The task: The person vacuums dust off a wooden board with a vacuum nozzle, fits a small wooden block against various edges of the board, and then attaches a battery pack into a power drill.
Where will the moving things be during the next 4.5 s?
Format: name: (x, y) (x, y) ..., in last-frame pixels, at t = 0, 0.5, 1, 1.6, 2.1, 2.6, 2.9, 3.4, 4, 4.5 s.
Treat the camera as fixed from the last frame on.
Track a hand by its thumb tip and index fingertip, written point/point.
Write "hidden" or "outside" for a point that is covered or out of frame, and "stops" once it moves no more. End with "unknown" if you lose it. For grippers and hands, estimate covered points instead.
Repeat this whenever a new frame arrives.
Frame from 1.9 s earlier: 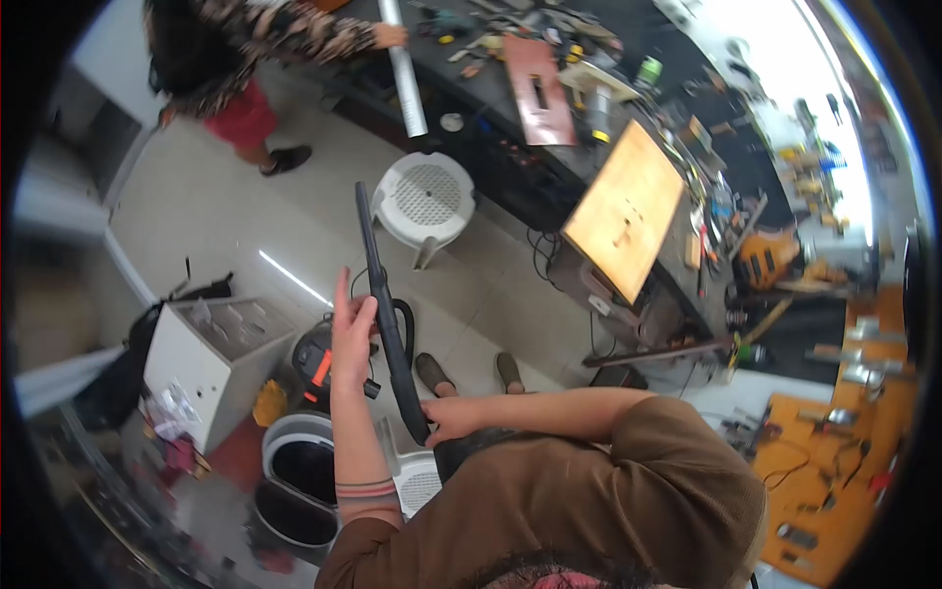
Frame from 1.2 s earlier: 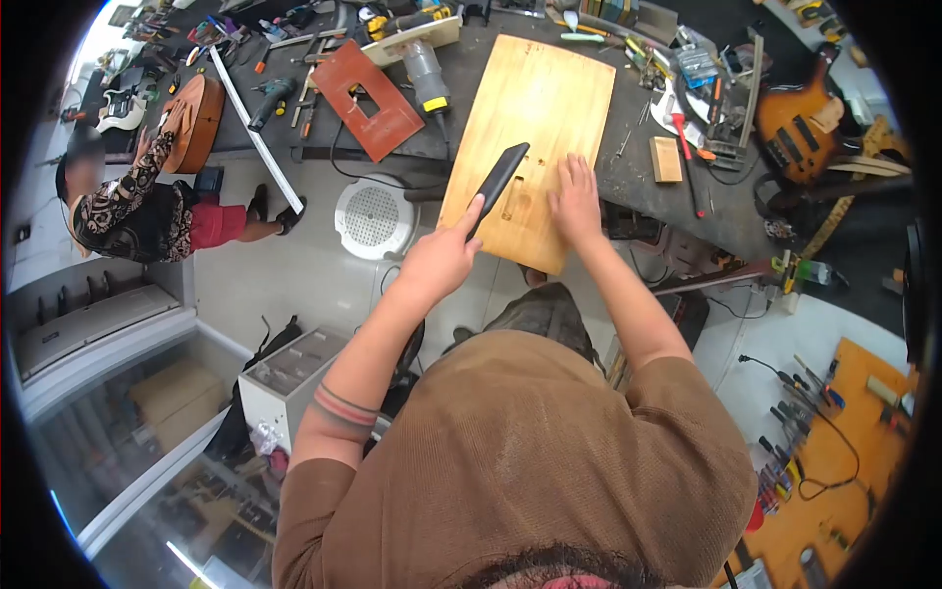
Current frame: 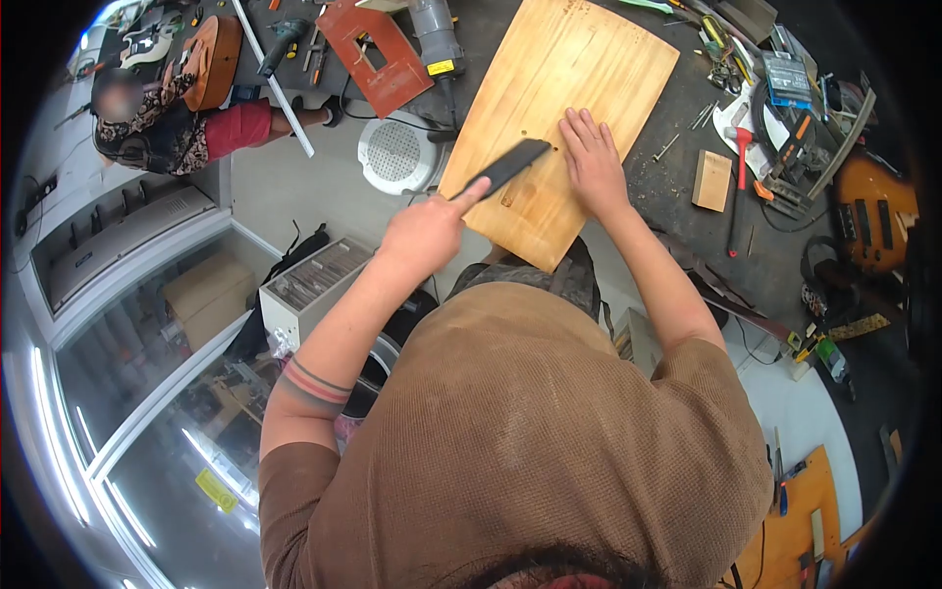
black vacuum nozzle with hose: (505, 166) (498, 166) (499, 168) (508, 191) (485, 170) (481, 169) (482, 179) (477, 186) stops
left hand: (455, 223)/(480, 180) (451, 223)/(475, 179) (454, 223)/(477, 180) (459, 247)/(486, 204) (453, 238)/(472, 191) (444, 236)/(464, 188) (444, 244)/(463, 195) (444, 253)/(462, 203) (442, 249)/(464, 202) (422, 231)/(458, 193)
right hand: (568, 153)/(565, 121) (565, 141)/(556, 119) (566, 127)/(544, 107) (568, 166)/(557, 152) (567, 178)/(551, 156) (543, 146)/(542, 142) (541, 141)/(545, 139) (562, 144)/(568, 139) (531, 133)/(530, 131) (521, 122)/(527, 121)

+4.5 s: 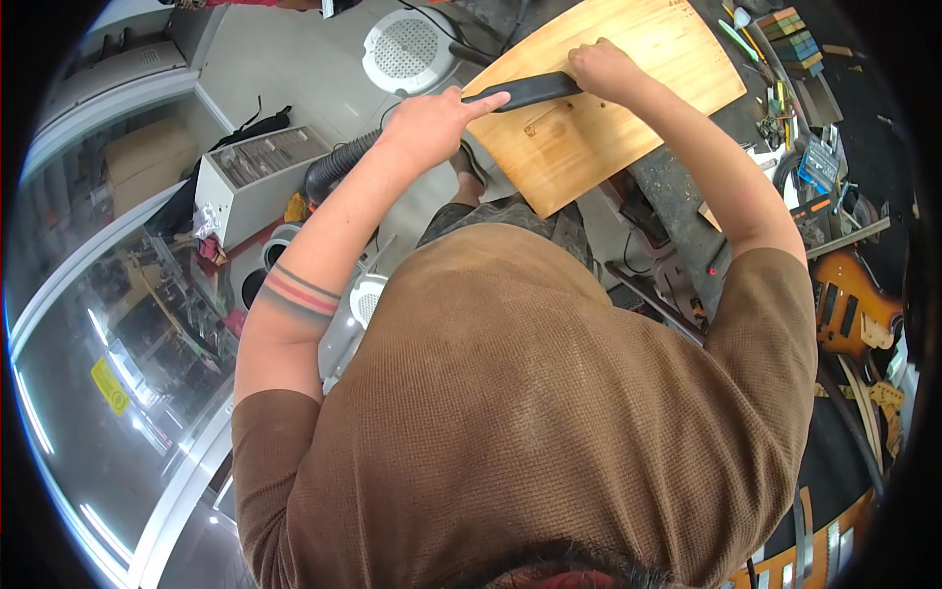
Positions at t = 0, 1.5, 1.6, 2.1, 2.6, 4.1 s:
black vacuum nozzle with hose: (527, 91) (562, 118) (560, 109) (561, 121) (534, 93) (419, 152)
left hand: (446, 120)/(504, 98) (467, 145)/(524, 118) (469, 139)/(524, 112) (469, 145)/(524, 120) (468, 137)/(513, 101) (388, 220)/(387, 163)
right hand: (582, 67)/(588, 69) (608, 104)/(610, 107) (614, 102)/(614, 104) (605, 111)/(609, 114) (601, 86)/(602, 54) (462, 147)/(450, 125)

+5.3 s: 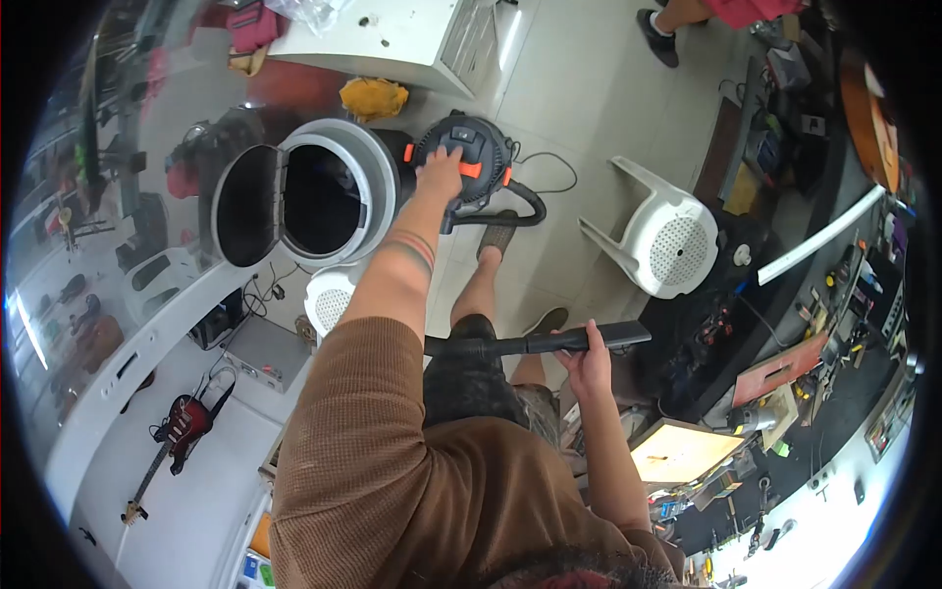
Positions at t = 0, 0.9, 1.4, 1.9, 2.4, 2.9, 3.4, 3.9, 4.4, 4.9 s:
black vacuum nozzle with hose: (577, 339) (551, 278) (525, 207) (508, 105) (546, 126) (546, 126) (546, 126) (546, 126) (546, 126) hidden
large wooden board: (681, 452) (681, 452) (681, 452) (681, 452) (681, 452) (681, 452) (675, 457) (674, 460) (706, 534) (707, 559)
small wooden block: (635, 500) (635, 500) (635, 500) (635, 500) (635, 500) (635, 500) (635, 500) (636, 505) (626, 542) (647, 570)
left hand: (453, 173)/(457, 149) (474, 156)/(468, 149) (475, 244)/(476, 221) (523, 144)/(524, 120) (664, 407)/(676, 394) (654, 474)/(669, 475) (685, 449)/(695, 435) (686, 464)/(687, 445) (733, 542)/(744, 530) (732, 561)/(741, 557)
right hand: (593, 322)/(578, 329) (529, 248)/(521, 257) (567, 193)/(556, 194) (573, 475)/(573, 472) (621, 504)/(633, 503) (679, 472)/(692, 474) (674, 479)/(686, 480) (634, 506)/(632, 513) (621, 558)/(625, 543) (640, 583)/(644, 572)

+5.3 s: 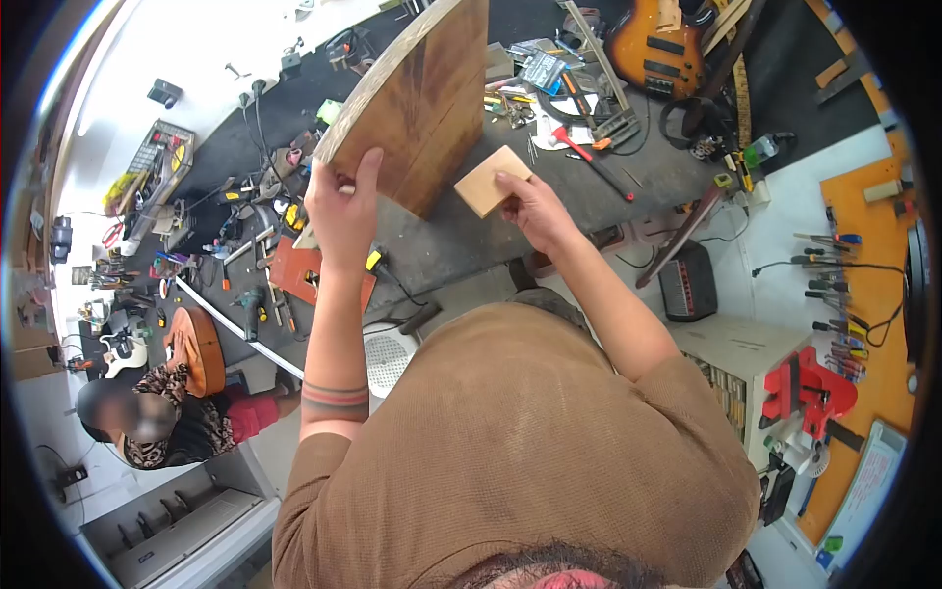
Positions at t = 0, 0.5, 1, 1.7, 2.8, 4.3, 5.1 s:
large wooden board: (418, 106) (392, 104) (403, 99) (436, 100) (431, 109) stops
small wooden block: (492, 181) (459, 138) (460, 132) (474, 135) stops
left hand: (374, 152)/(352, 146) (356, 147)/(340, 133) (391, 152)/(381, 133) (419, 164)/(418, 124) (414, 170)/(414, 147) (421, 173)/(422, 135) (418, 177)/(421, 146)
right hand: (500, 174)/(499, 174) (468, 120)/(461, 126) (459, 112)/(464, 114) (479, 109)/(476, 116) (463, 134)/(486, 123) (488, 94)/(489, 105) (480, 97)/(492, 104)

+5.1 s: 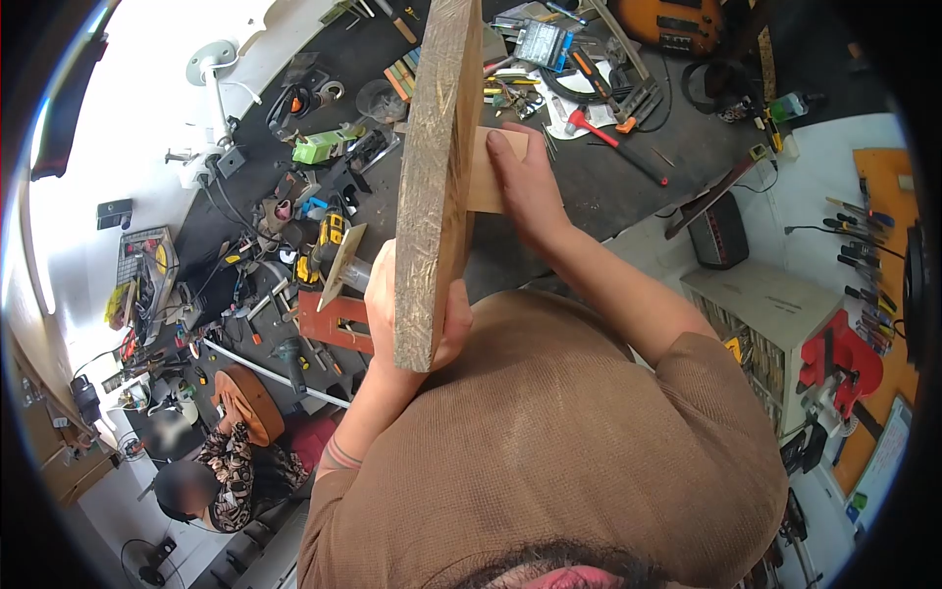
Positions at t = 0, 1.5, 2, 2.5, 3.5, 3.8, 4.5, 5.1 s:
large wooden board: (439, 174) (416, 185) (421, 187) (417, 188) (369, 174) (385, 171) (436, 170) (443, 169)
small wooden block: (496, 169) (486, 173) (488, 173) (486, 171) (458, 171) (465, 166) (495, 172) (496, 171)
left hand: (452, 291)/(445, 256) (434, 283)/(416, 248) (438, 286)/(426, 252) (434, 284)/(419, 246) (368, 268)/(353, 248) (396, 273)/(375, 252) (463, 271)/(430, 253) (467, 273)/(444, 258)
right hand: (493, 134)/(505, 128) (482, 159)/(493, 140) (480, 161)/(496, 140) (478, 159)/(495, 142) (459, 163)/(464, 146) (459, 163)/(473, 138) (486, 171)/(496, 149) (487, 171)/(496, 148)

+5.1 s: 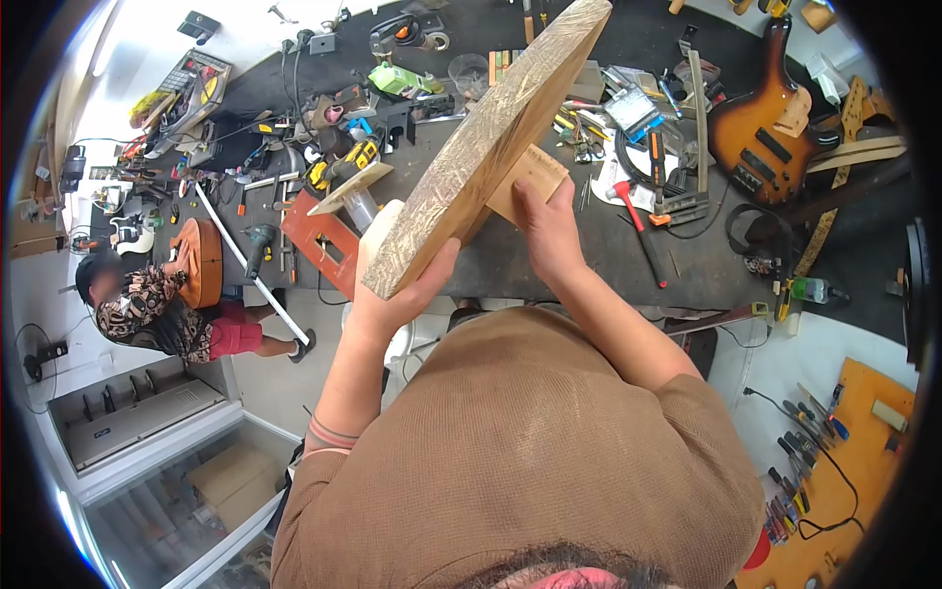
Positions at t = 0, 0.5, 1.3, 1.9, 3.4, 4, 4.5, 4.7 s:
large wooden board: (486, 153) (485, 156) (424, 133) (411, 120) (372, 270) (437, 264) (464, 279) (468, 283)
small wooden block: (527, 186) (528, 184) (487, 161) (474, 152) (454, 257) (470, 273) (481, 273) (473, 271)
left hand: (453, 247)/(442, 224) (450, 246)/(444, 228) (391, 199)/(388, 175) (385, 198)/(376, 171) (366, 289)/(376, 264) (384, 272)/(393, 250) (421, 259)/(433, 254) (424, 254)/(435, 250)
right hand: (520, 180)/(540, 168) (519, 179)/(540, 167) (508, 151)/(509, 131) (512, 133)/(488, 116) (478, 261)/(465, 239) (475, 276)/(507, 238) (483, 274)/(509, 257) (472, 270)/(511, 256)

